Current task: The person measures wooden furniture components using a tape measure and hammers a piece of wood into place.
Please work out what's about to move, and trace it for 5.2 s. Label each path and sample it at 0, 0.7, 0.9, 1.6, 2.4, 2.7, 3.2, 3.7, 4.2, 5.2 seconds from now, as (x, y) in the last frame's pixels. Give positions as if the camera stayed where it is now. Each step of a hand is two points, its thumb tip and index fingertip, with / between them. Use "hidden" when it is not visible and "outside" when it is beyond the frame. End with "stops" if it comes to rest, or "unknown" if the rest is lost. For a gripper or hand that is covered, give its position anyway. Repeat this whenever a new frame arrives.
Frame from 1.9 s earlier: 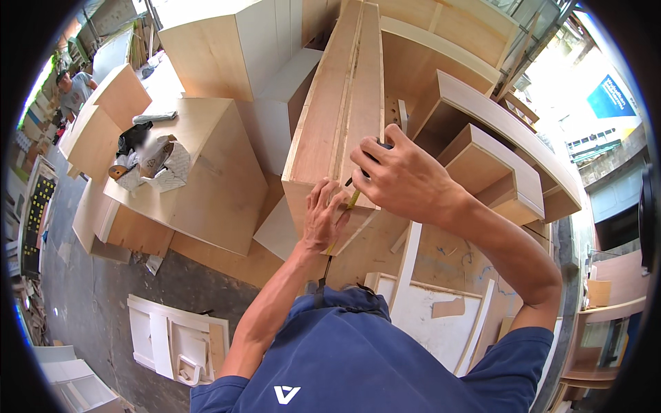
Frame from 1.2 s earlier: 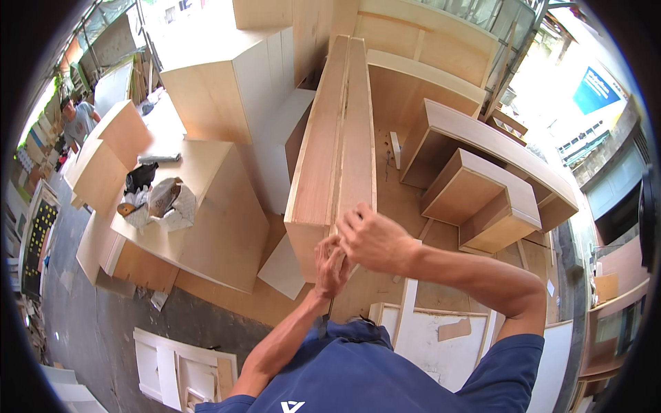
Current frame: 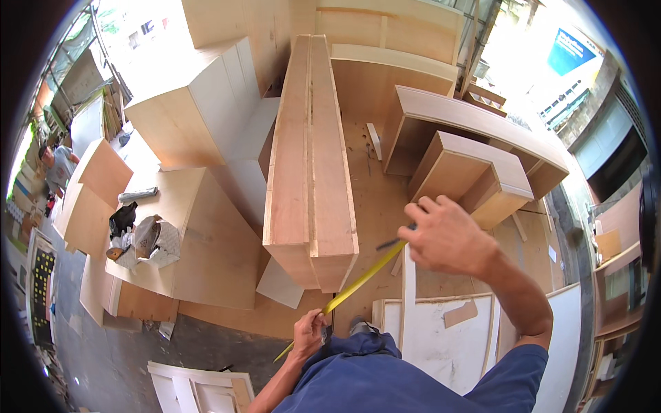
yellow tape measure with black case: (415, 229) (394, 292) (395, 285) (458, 358) (338, 141) (330, 124) (339, 147) (345, 304) (346, 321) (347, 337)
left hand: (321, 316)/(323, 312) (396, 261)/(390, 257) (395, 252)/(392, 256) (352, 97)/(353, 102) (316, 171)/(313, 151) (321, 170)/(318, 151) (321, 170)/(319, 150) (315, 166)/(313, 148) (315, 163)/(315, 145) (326, 175)/(336, 158)
right hand: (415, 246)/(417, 233) (398, 277)/(389, 277) (398, 270)/(390, 269) (442, 376)/(439, 373) (339, 124)/(334, 139) (331, 107)/(328, 118) (341, 132)/(339, 146) (332, 299)/(348, 297) (332, 315)/(353, 311) (336, 332)/(356, 327)

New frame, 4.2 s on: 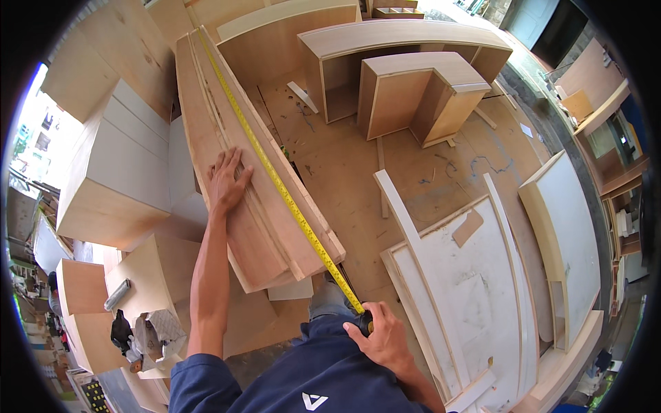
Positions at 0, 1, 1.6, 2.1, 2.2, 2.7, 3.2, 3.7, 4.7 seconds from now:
yellow tape measure with black case: (366, 322) (375, 337) (378, 341) (379, 340) (379, 340) (380, 340) (380, 340) (377, 342) (322, 330)
left hand: (248, 169)/(238, 149) (265, 177)/(266, 152) (268, 177)/(269, 153) unknown
right hand: (349, 325)/(367, 307) (362, 338)/(379, 322) (368, 340)/(383, 327) (370, 340)/(384, 328) (371, 340)/(384, 328) (371, 340)/(384, 327) (371, 339)/(382, 327) (370, 339)/(377, 329) (320, 328)/(321, 317)

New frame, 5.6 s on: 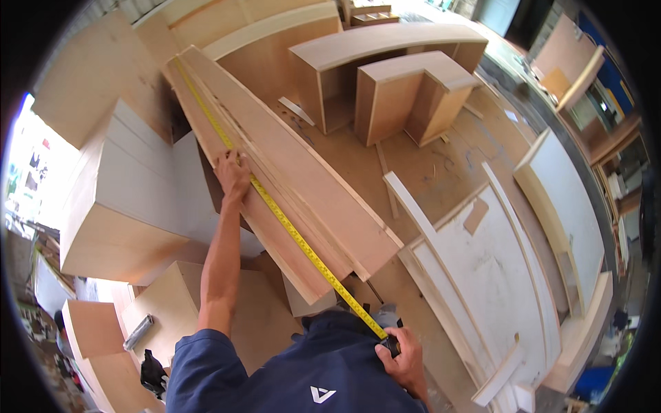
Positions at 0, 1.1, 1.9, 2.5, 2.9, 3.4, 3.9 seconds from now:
yellow tape measure with black case: (390, 345) (391, 347) (389, 348) (394, 346) (390, 307) (407, 313) (443, 332)
left hand: (243, 157)/(236, 150) (243, 156)/(235, 148) (242, 156)/(234, 148) (214, 130)/(219, 134) (199, 78)/(204, 77) (274, 73)/(284, 73) (428, 255)/(431, 246)
right hand: (380, 346)/(388, 333) (382, 348)/(391, 334) (380, 349)/(388, 335) (387, 348)/(394, 332) (385, 307)/(391, 293) (394, 314)/(401, 300) (438, 333)/(438, 323)

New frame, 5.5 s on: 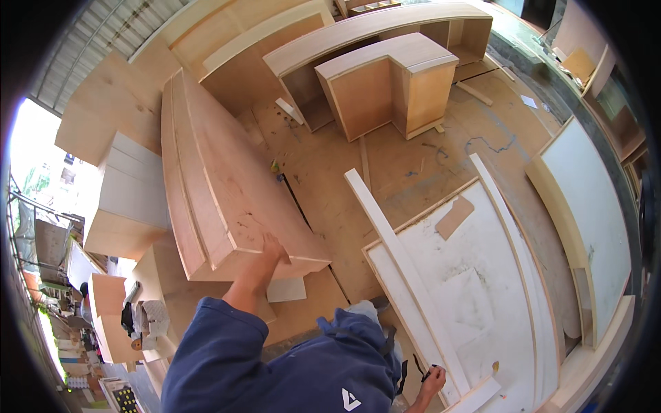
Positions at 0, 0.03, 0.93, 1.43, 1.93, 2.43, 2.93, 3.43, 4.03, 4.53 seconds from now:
yellow tape measure with black case: (432, 373) (431, 372) outside outside outside outside outside outside outside outside
left hand: (285, 264)/(275, 239) (286, 269)/(278, 243) (414, 342)/(414, 340) (438, 384)/(441, 378) (450, 397)/(451, 392) outside outside outside outside outside
right hand: (434, 369)/(433, 369) (434, 370)/(432, 369) outside/(420, 411) outside outside outside outside outside outside outside

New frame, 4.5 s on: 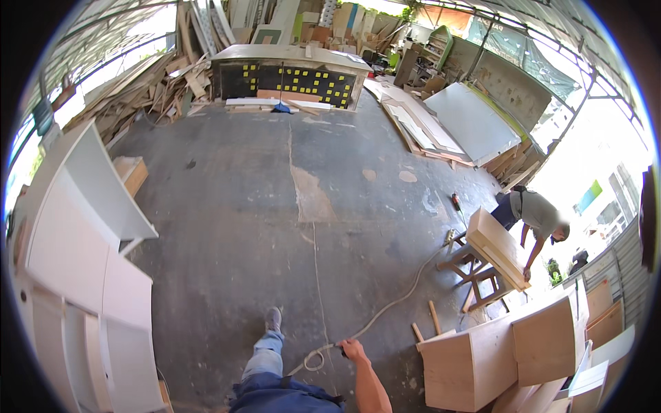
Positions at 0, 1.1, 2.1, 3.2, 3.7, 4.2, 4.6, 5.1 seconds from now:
yellow tape measure with black case: (344, 350) (383, 197) hidden hidden (397, 88) (366, 67) (362, 64) (363, 62)
left hand: (214, 406)/(213, 409) (272, 211)/(272, 217) (348, 102)/(348, 104) (364, 67)/(363, 69) (344, 67)/(341, 67) (346, 71)/(341, 69) (351, 72)/(348, 70) (360, 72)/(364, 74)
right hand: (343, 343)/(345, 347) (380, 191)/(382, 198) (390, 154)/(390, 161) (401, 118)/(401, 119) (394, 87)/(394, 88) (363, 64)/(363, 66) stops

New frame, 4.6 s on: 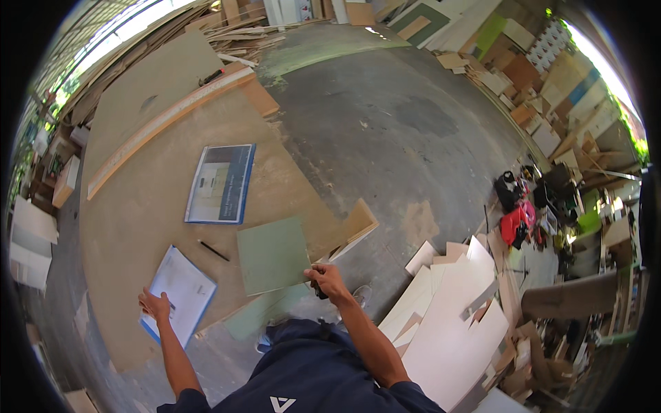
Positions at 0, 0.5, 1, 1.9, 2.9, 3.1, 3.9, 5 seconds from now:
yellow tape measure with black case: (320, 287) (416, 251) (401, 250) hidden (351, 171) (370, 171) (371, 174) (368, 150)
blue-edged folder with white cover page: (178, 296) (176, 303) (174, 306) (191, 315) (200, 336) (219, 334) (371, 238) (352, 253)
blue-edged folder with dark picture cover: (220, 184) (220, 184) (220, 184) (214, 190) (292, 175) (323, 173) (359, 184) (344, 214)
green square laminate sheet: (274, 254) (384, 209) (359, 224) (362, 227) (362, 227) (362, 227) hidden hidden
left hand: (162, 298)/(146, 290) (192, 326)/(185, 343) (174, 335)/(182, 339) (207, 361)/(205, 360) (231, 384)/(230, 382) (265, 379)/(262, 375) (373, 279)/(363, 278) (366, 290)/(370, 303)
right hand: (308, 271)/(310, 276) (407, 236)/(405, 241) (389, 235)/(390, 240) (237, 166)/(240, 142) (334, 166)/(326, 163) (357, 162)/(344, 158) (366, 189)/(356, 190) (354, 148)/(348, 147)

